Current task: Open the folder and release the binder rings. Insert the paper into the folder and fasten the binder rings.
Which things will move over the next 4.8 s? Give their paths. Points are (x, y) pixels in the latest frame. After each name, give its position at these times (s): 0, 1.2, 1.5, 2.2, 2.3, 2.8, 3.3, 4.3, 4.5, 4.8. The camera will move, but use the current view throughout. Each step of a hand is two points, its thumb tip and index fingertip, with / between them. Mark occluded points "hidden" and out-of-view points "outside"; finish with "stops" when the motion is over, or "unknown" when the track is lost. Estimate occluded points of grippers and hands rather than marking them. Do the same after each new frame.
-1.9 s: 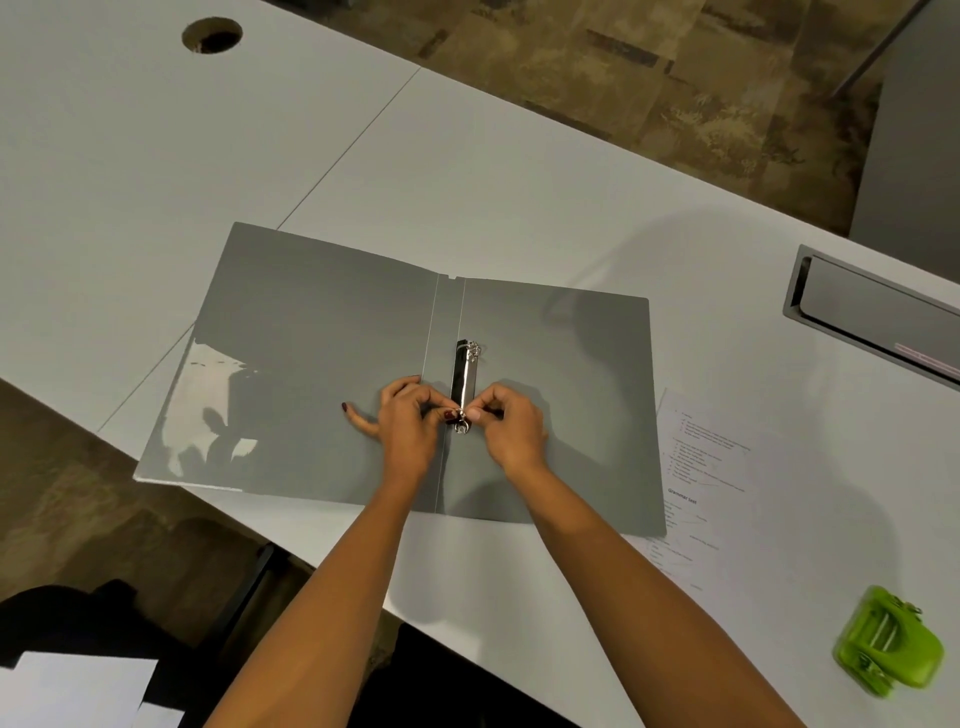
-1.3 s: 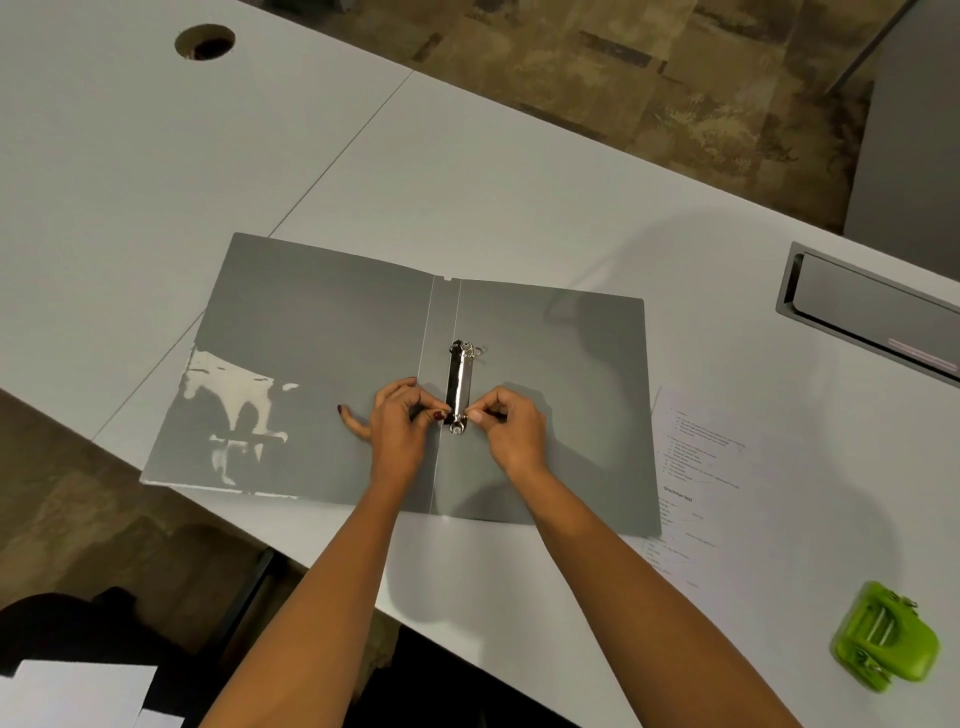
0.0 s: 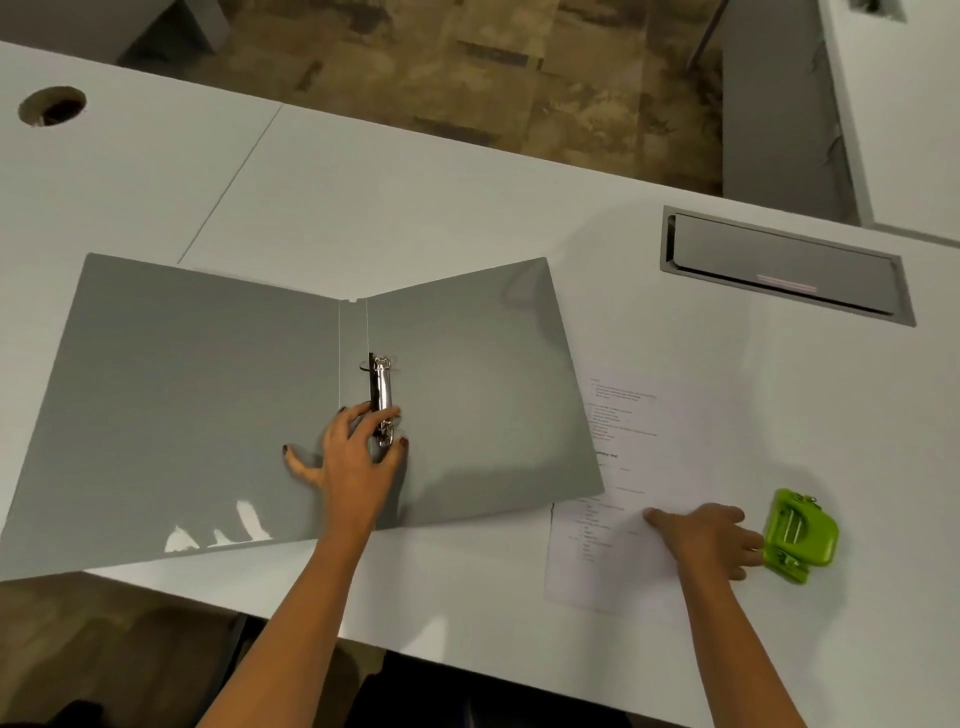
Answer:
stack of printed, hole-punched papers: (638, 495) (695, 421) (641, 380) (481, 405) (482, 406) (489, 411) (488, 406) (493, 406) (495, 414) (495, 416)
left hand: (400, 436)/(393, 411) (405, 447)/(399, 422) (410, 453)/(404, 426) (378, 440)/(378, 400) (373, 422)/(381, 397) (408, 374)/(409, 381) (403, 369)/(406, 373) (407, 376)/(418, 378) (408, 372)/(418, 377) (417, 379)/(414, 378)
right hand: (644, 516)/(727, 529) (765, 437)/(783, 421) (722, 388)/(734, 370) (543, 396)/(559, 382) (541, 396)/(556, 384) (550, 403)/(562, 389) (545, 396)/(560, 381) (552, 397)/(567, 382) (554, 403)/(568, 390) (553, 403)/(566, 390)

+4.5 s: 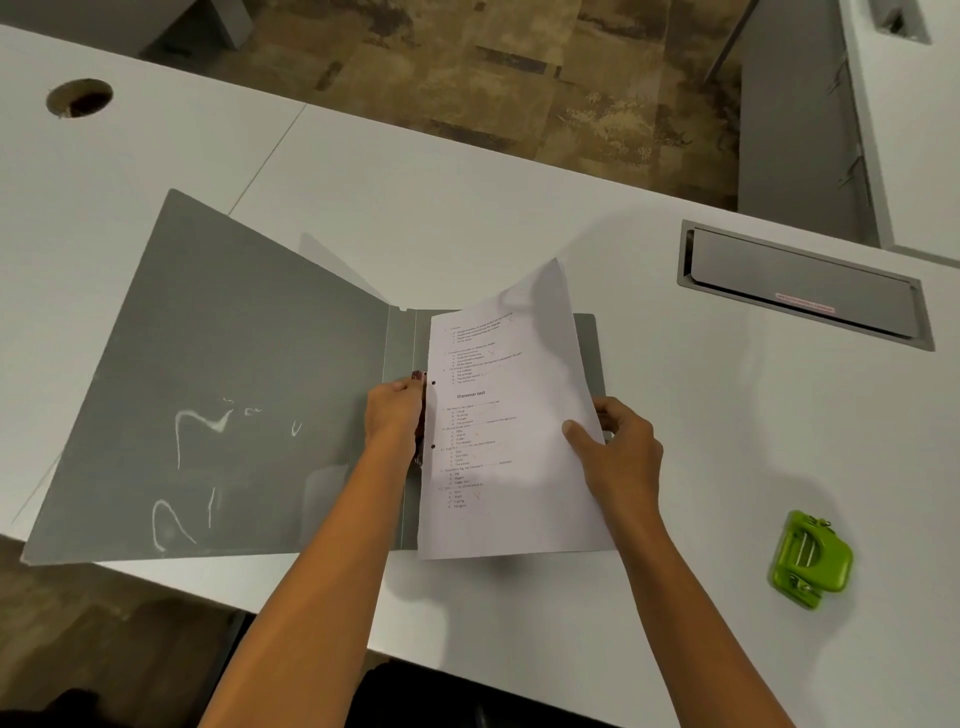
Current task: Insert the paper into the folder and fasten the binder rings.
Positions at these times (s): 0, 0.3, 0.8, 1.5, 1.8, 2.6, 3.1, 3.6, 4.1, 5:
left hand: (423, 376)/(433, 382) (432, 384)/(429, 383) (434, 378)/(429, 382) (440, 383)/(437, 384) (419, 405)/(418, 394) (424, 435)/(418, 433) (429, 447)/(430, 453) (438, 457)/(434, 456) (430, 459)/(425, 453) (405, 454)/(413, 445)
right hand: (571, 416)/(585, 402) (570, 415)/(583, 403) (569, 409)/(582, 398) (573, 415)/(588, 402) (575, 414)/(592, 401) (569, 424)/(587, 410) (569, 428)/(585, 413) (566, 428)/(583, 411) (570, 430)/(586, 414) (528, 447)/(533, 421)

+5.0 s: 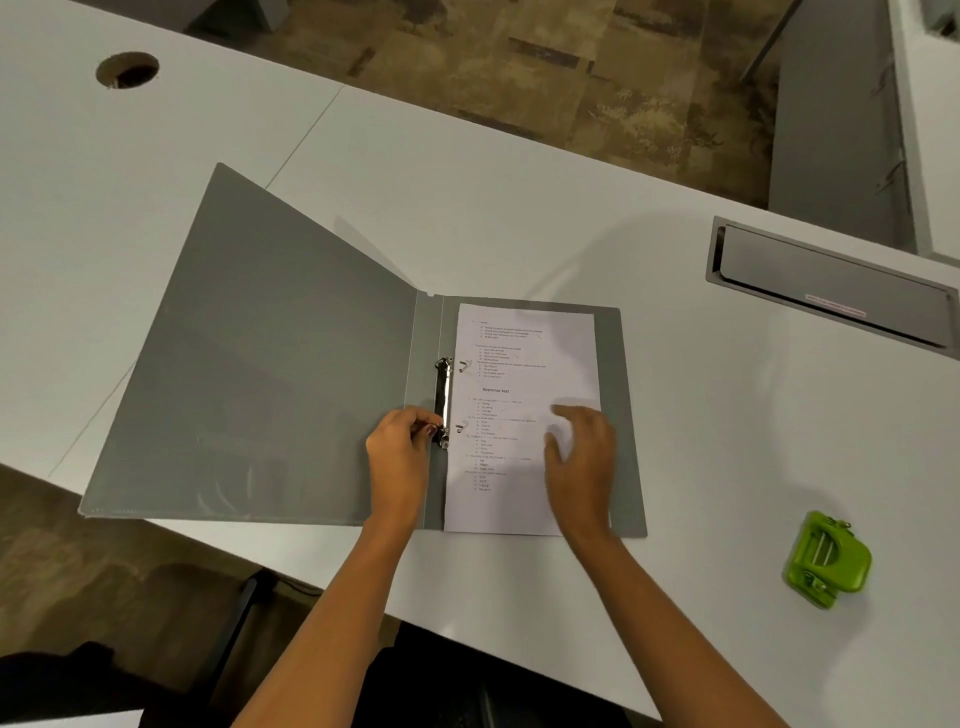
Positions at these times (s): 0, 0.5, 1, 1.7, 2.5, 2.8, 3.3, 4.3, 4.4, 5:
left hand: (428, 429)/(436, 420) (430, 425)/(435, 419) (423, 425)/(434, 424) (433, 421)/(440, 419) (443, 402)/(443, 407) (445, 397)/(447, 416) (448, 402)/(448, 395) (435, 407)/(441, 400) (433, 408)/(441, 401) (428, 418)/(437, 409)
right hand: (550, 429)/(557, 404) (462, 463)/(479, 412) (463, 433)/(464, 422) (456, 428)/(460, 423) (484, 435)/(485, 423) (485, 433)/(486, 422) (485, 406)/(484, 404) (493, 404)/(503, 371) (534, 417)/(549, 391) (587, 465)/(606, 464)

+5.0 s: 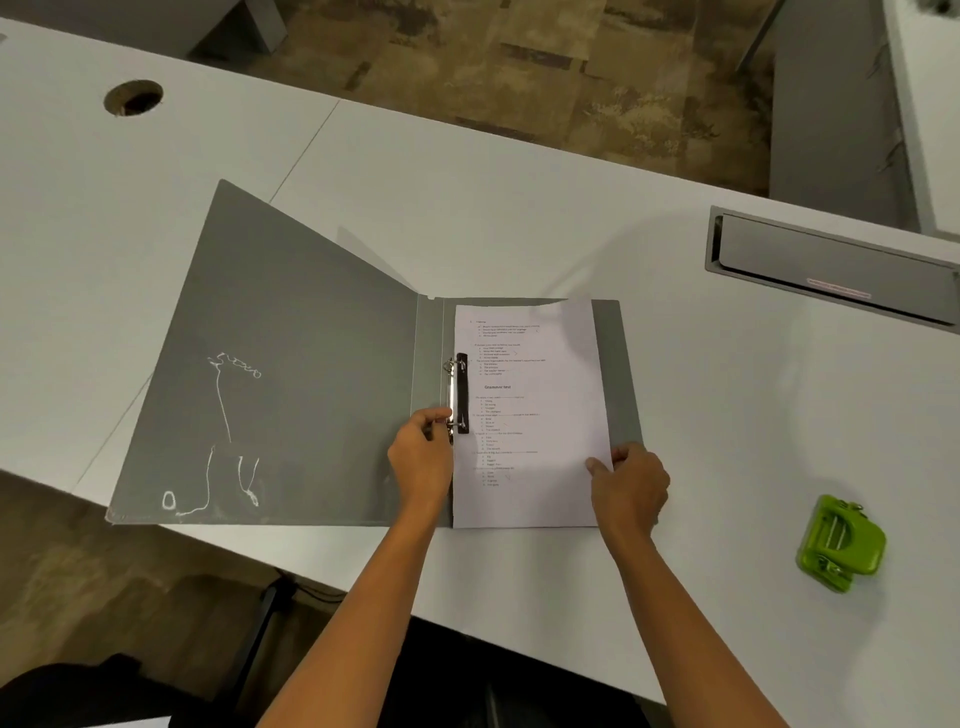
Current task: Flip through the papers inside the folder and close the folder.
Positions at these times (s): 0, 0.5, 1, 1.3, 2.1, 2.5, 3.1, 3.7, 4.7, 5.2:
gray ring binder: (394, 393) (394, 399) (414, 416) stops
stack of printed, hole-punched papers: (530, 413) (530, 410) (527, 418) (509, 414) (485, 411) stops
left hand: (434, 417)/(443, 408) (433, 407)/(440, 394) (442, 371)/(456, 373) (421, 378)/(415, 377) (377, 383)/(374, 380) (368, 384)/(365, 381) (376, 385)/(374, 382) (377, 369)/(374, 405) (386, 376)/(381, 372) (381, 378)/(377, 375)
right hand: (593, 458)/(612, 456) (610, 447)/(619, 446) (474, 436)/(495, 417) (426, 436)/(423, 434) (597, 454)/(617, 457) (611, 446)/(619, 447) (620, 442)/(633, 443) (531, 394)/(541, 395) (596, 442)/(620, 433) (608, 443)/(617, 448)

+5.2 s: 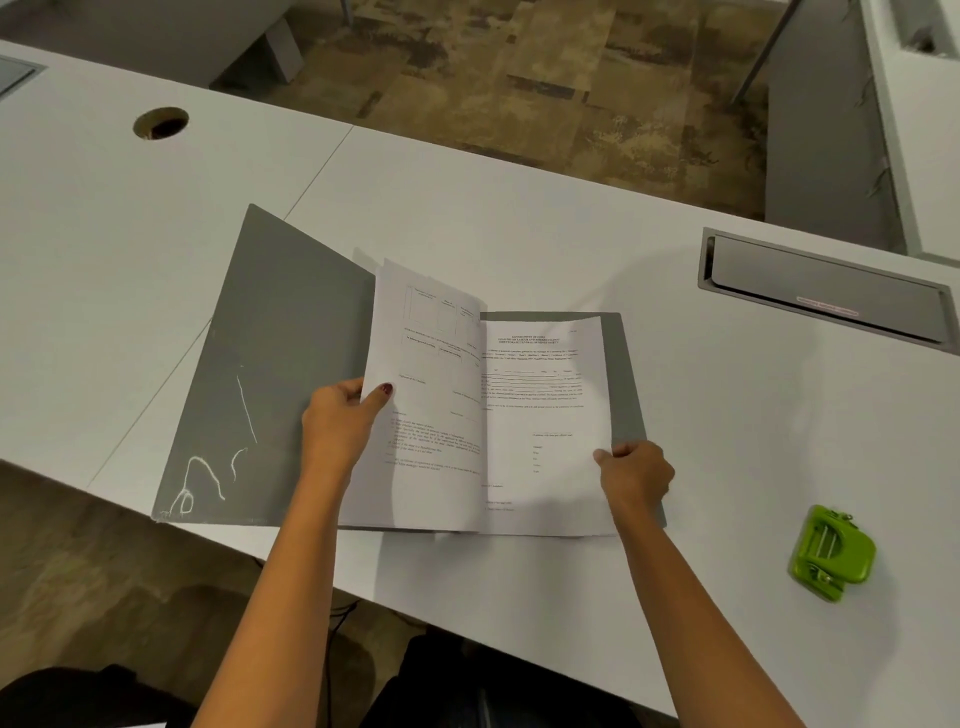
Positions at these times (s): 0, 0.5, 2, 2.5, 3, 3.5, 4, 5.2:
stack of printed, hole-punched papers: (485, 417) (487, 412) (483, 419) (487, 416) (446, 399) (441, 388) (481, 409) (541, 423)
left hand: (386, 382)/(382, 380) (389, 379)/(393, 385) (388, 376)/(398, 400) (389, 377)/(400, 394) (407, 374)/(414, 407) (409, 377)/(385, 418) (477, 411)/(492, 400) (424, 418)/(402, 374)
right hand: (602, 451)/(611, 456) (590, 397)/(601, 399) (571, 455)/(605, 459) (600, 420)/(614, 442) (459, 396)/(472, 410) (414, 411)/(418, 404) (465, 368)/(494, 352) (515, 448)/(546, 403)

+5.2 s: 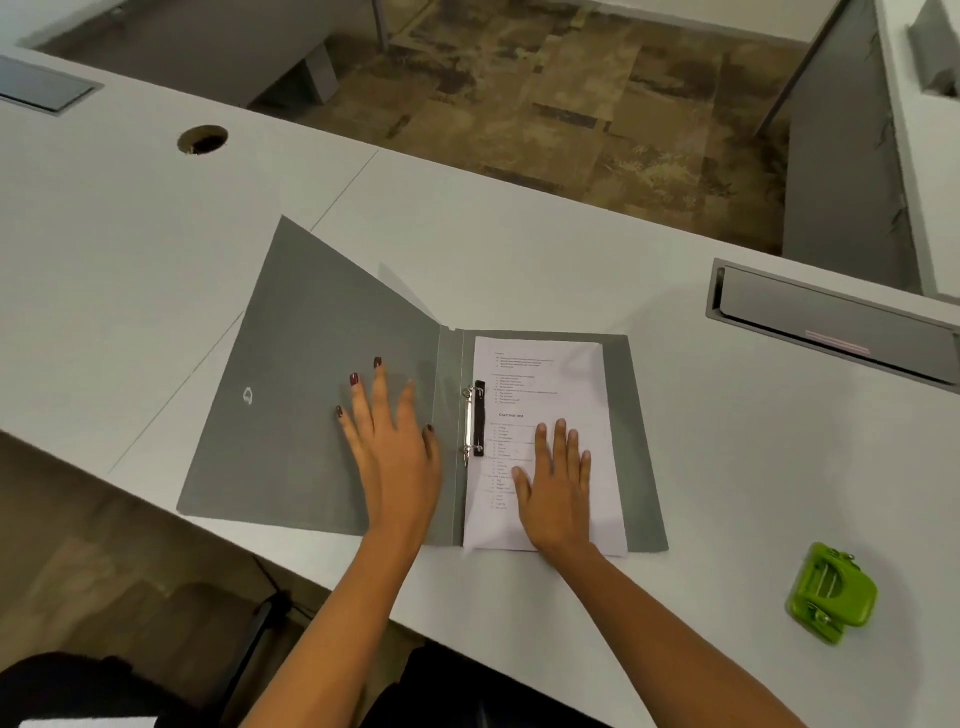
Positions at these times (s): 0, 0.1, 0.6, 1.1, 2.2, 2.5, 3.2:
gray ring binder: (435, 420) (435, 420) (426, 442) (510, 462) (548, 430) (550, 438) (559, 439)
left hand: (426, 429)/(408, 386) (405, 409)/(380, 361) (308, 350)/(196, 331) (375, 299)/(401, 298) (570, 483)/(555, 429) (564, 496)/(552, 442) (576, 497)/(573, 450)
right hand: (514, 465)/(547, 422) (513, 464)/(546, 422) (514, 466)/(545, 422) (517, 464)/(544, 423) (609, 453)/(658, 425) (580, 466)/(611, 428) (590, 488)/(630, 455)

